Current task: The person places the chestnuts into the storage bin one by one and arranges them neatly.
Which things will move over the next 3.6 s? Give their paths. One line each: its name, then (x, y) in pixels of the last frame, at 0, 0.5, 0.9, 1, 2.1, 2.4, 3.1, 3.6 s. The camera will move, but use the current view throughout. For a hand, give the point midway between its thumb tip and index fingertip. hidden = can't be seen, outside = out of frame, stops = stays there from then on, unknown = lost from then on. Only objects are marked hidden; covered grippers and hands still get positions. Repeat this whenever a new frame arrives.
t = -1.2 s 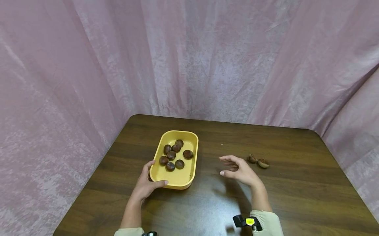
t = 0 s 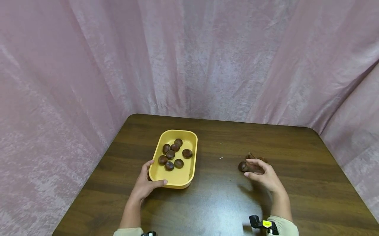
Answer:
brown chestnut: (243, 167) (243, 167) (243, 167) (243, 167) (242, 164) (232, 162) (209, 156) (196, 158)
right hand: (244, 167) (246, 164) (244, 165) (243, 165) (239, 165) (229, 163) (207, 158) (195, 159)

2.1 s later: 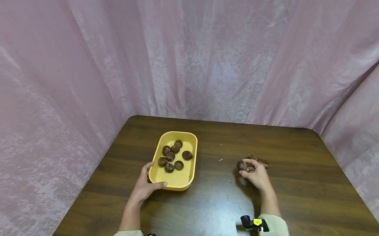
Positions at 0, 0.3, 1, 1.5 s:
brown chestnut: (242, 166) (232, 163) (209, 158) (196, 159)
right hand: (239, 166) (229, 165) (207, 160) (195, 160)

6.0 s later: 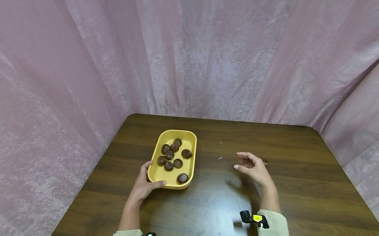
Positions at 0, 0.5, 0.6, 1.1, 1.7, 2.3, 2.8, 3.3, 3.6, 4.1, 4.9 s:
brown chestnut: (264, 161) (264, 161) (264, 161) (264, 161) (264, 161) (262, 162) (264, 165) (256, 162) (246, 158) (231, 155) (212, 149)
right hand: (234, 160) (244, 161) (247, 161) (261, 161) (263, 157) (260, 161) (259, 164) (250, 161) (241, 159) (226, 156) (208, 152)

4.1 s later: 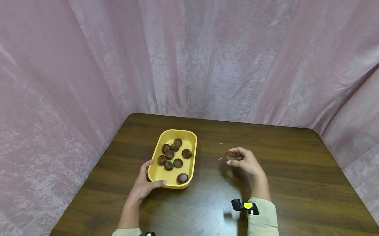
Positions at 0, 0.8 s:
brown chestnut: (231, 155) (213, 150)
right hand: (226, 157) (208, 152)

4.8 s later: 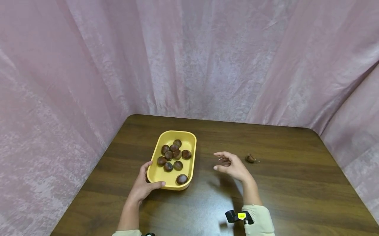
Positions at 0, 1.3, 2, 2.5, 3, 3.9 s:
brown chestnut: (250, 159) (250, 159) (252, 158) (253, 159) (246, 159) (213, 153)
right hand: (212, 161) (246, 164) (249, 153) (247, 157) (239, 157) (208, 155)

